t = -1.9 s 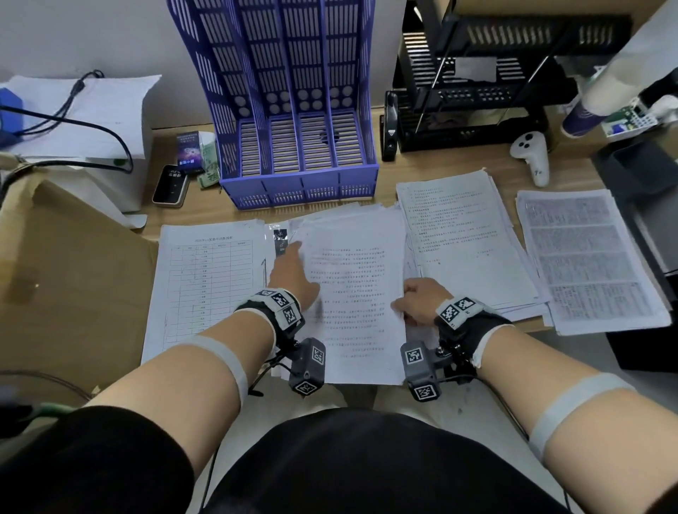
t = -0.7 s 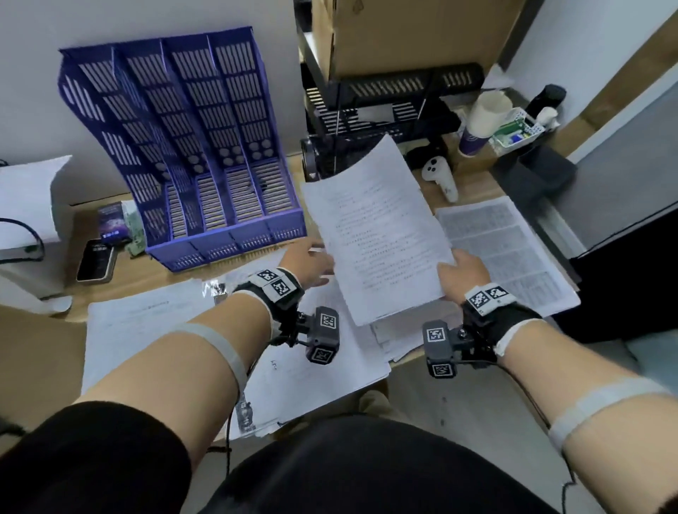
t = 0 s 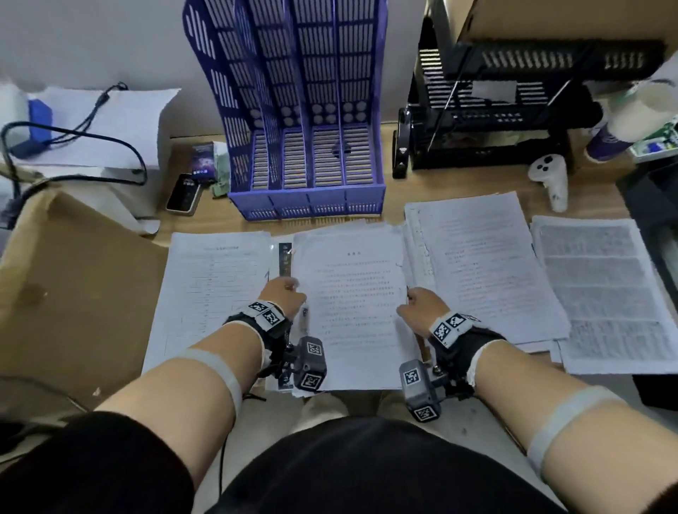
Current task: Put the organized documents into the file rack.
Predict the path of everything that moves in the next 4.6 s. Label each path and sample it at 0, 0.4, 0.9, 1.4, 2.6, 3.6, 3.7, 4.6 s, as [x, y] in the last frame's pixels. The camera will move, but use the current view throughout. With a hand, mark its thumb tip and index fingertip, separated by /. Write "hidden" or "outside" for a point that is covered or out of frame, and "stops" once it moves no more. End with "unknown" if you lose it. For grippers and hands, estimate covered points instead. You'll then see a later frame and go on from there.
text sheet with a title: [353, 305] [365, 313] [446, 279] [486, 266] hidden hidden hidden hidden
worksheet with small pictures: hidden hidden [350, 303] [350, 303] [392, 286] [409, 298] [409, 295] [381, 313]
faintly printed form sheet: hidden hidden hidden hidden hidden [337, 306] [337, 307] [325, 261]
left hand: [300, 297]/[303, 293] [304, 299]/[312, 287] [302, 292]/[295, 274] [304, 293]/[302, 281] [338, 274]/[343, 290] [315, 297]/[328, 286] [312, 296]/[327, 287] [327, 287]/[328, 295]
right hand: [402, 310]/[402, 313] [407, 303]/[410, 308] [504, 270]/[493, 260] [415, 306]/[421, 294] [457, 289]/[458, 291] [478, 292]/[472, 288] [483, 293]/[476, 287] [444, 312]/[441, 311]

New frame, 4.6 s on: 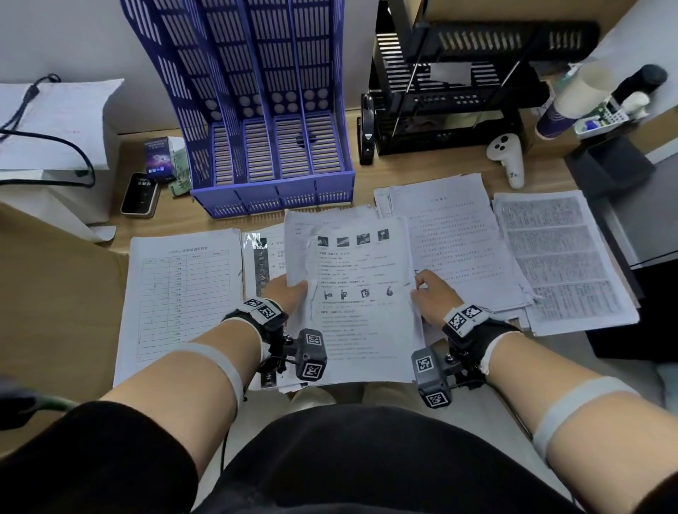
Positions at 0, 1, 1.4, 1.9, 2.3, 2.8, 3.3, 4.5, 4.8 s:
worksheet with small pictures: [360, 299] [252, 312] [290, 291] [425, 256] [513, 249] [561, 260] [571, 260] stops
faintly printed form sheet: [299, 254] [173, 309] [183, 300] stops
paper stack with black-striped top page: [265, 260] [265, 260] [265, 260] [265, 260] [265, 260] [265, 260] [388, 289] [294, 316] [347, 301]
left hand: [304, 279]/[305, 287] [117, 316]/[107, 287] [243, 301]/[217, 280] [400, 246]/[387, 253] [486, 241]/[478, 238] [483, 242]/[485, 235] [323, 262]/[301, 251] [282, 308]/[269, 282] [270, 312]/[269, 296]
right hand: [420, 291]/[418, 291] [302, 298]/[299, 293] [337, 281]/[334, 275] [485, 250]/[489, 245] [590, 283]/[585, 273] [632, 256]/[630, 243] [401, 293]/[401, 286] [363, 304]/[370, 308] [419, 287]/[416, 275]

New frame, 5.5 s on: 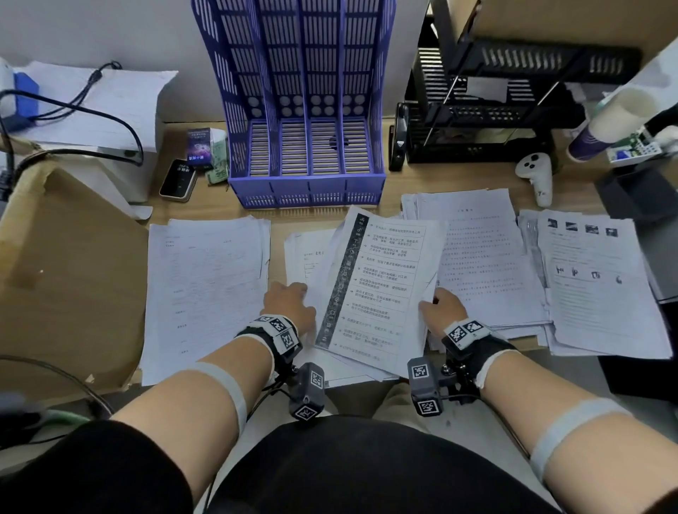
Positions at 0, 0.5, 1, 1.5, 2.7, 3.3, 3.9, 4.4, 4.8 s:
sheet with a printed table: [307, 260] [307, 260] [320, 279] [324, 294] [331, 292] [256, 273] [208, 286] stops
paper stack with black-striped top page: [376, 291] [402, 292] [382, 303] [379, 298] [398, 228] [366, 279] [363, 300] [352, 308] [352, 271]
left hand: [308, 310]/[305, 288] [306, 312]/[304, 297] [307, 304]/[319, 291] [294, 305]/[290, 286] [323, 287]/[311, 318] [202, 302]/[204, 287] [260, 308]/[267, 297] [312, 296]/[310, 294] [303, 253]/[311, 238]
right hand: [427, 304]/[428, 309] [441, 302]/[442, 293] [420, 312]/[414, 309] [425, 307]/[416, 307] [410, 264]/[402, 260] [407, 297]/[418, 276] [402, 308]/[406, 275] [393, 299]/[395, 285] [395, 252]/[406, 237]

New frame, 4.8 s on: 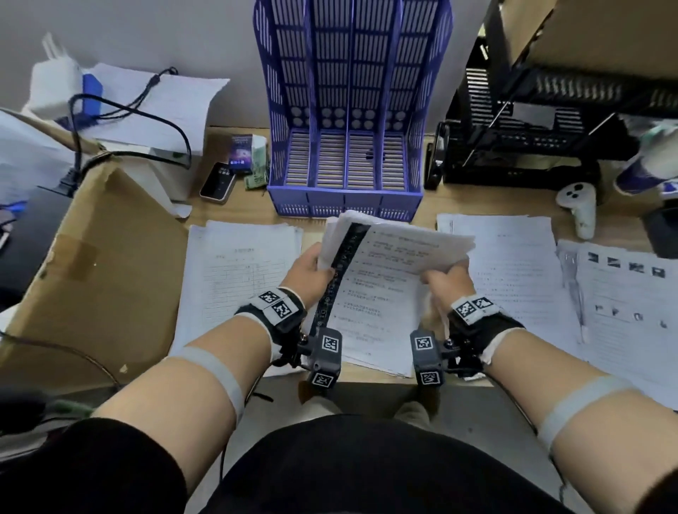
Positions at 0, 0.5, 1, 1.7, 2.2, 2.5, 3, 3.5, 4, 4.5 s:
paper stack with black-striped top page: [379, 288] [380, 220] [350, 185] [289, 45] [288, 26] [291, 31] [287, 63] [284, 106] stops
stack of table forms: [238, 284] [238, 284] [238, 284] [238, 284] [238, 284] [238, 284] [238, 284] [238, 284] [224, 297] [268, 299]
left hand: [336, 269]/[345, 254] [346, 218]/[347, 188] [310, 197]/[318, 203] [288, 196]/[261, 111] [300, 162]/[273, 101] [299, 143]/[289, 124] [285, 163]/[293, 166] [236, 245]/[223, 233] [217, 302]/[206, 292] [253, 304]/[240, 289]
right hand: [427, 276]/[439, 260] [416, 231]/[419, 204] [387, 212]/[417, 220] [286, 72]/[281, 41] [292, 44]/[280, 21] [297, 48]/[292, 26] [289, 88]/[287, 69] [276, 197]/[271, 204] [285, 286]/[297, 296] [312, 297]/[339, 285]

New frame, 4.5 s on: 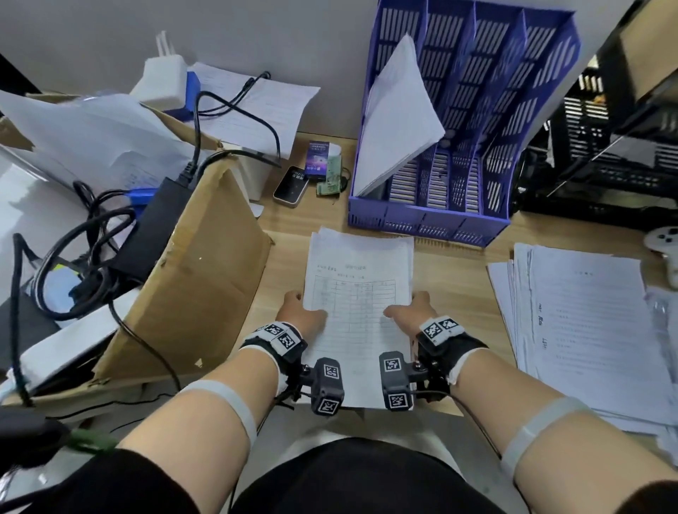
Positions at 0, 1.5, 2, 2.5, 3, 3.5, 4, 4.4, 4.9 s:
paper stack with black-striped top page: [394, 122] [394, 122] [394, 122] [376, 98] [374, 103] [392, 127] stops
stack of table forms: [357, 313] [547, 117] [520, 94] [479, 81] [433, 83] [439, 113] stops
stack of text documents: [583, 329] [583, 329] [583, 329] [583, 329] [583, 329] [583, 329] [583, 329] outside outside
left hand: [322, 311]/[306, 294] [444, 199]/[481, 169] [423, 180]/[419, 149] [387, 172]/[373, 130] [382, 174]/[371, 136] [409, 227]/[410, 211] [529, 320]/[502, 309] [546, 323]/[531, 324] [539, 301]/[552, 285]
right hand: [384, 312]/[407, 303] [454, 175]/[452, 187] [547, 119]/[527, 102] [504, 96]/[486, 72] [446, 111]/[440, 85] [466, 228]/[466, 217] [606, 360]/[612, 345] [636, 370]/[648, 369] [634, 322]/[637, 308]

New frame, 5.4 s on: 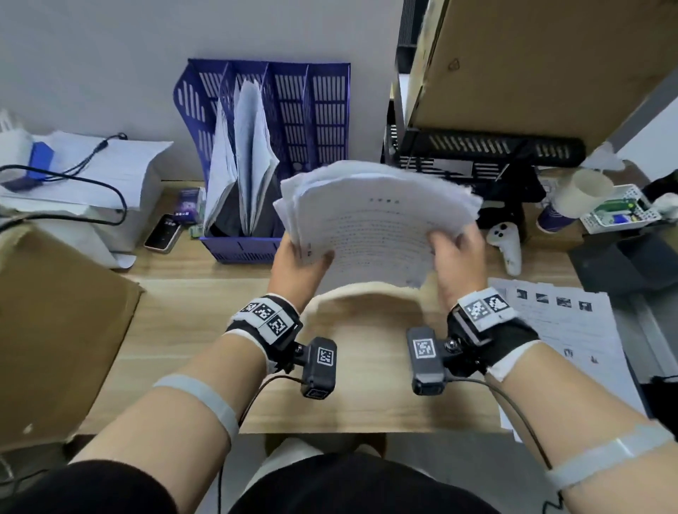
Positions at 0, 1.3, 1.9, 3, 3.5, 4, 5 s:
stack of text documents: [376, 225] [227, 135] [283, 114] [301, 168] stops
stack of worksheets and dense print: [567, 339] [567, 339] [567, 339] [567, 339] [567, 339] [541, 352] [400, 247]
left hand: [331, 253]/[318, 229] [291, 254]/[260, 169] [304, 215]/[279, 164] [346, 268]/[335, 281] [448, 331]/[448, 336] [506, 352]/[512, 352] [372, 285]/[367, 267]
right hand: [432, 237]/[432, 215] [274, 159]/[282, 138] [285, 127]/[307, 119] [375, 272]/[385, 257] [509, 377]/[528, 361] [529, 383]/[540, 351] [452, 275]/[455, 259]

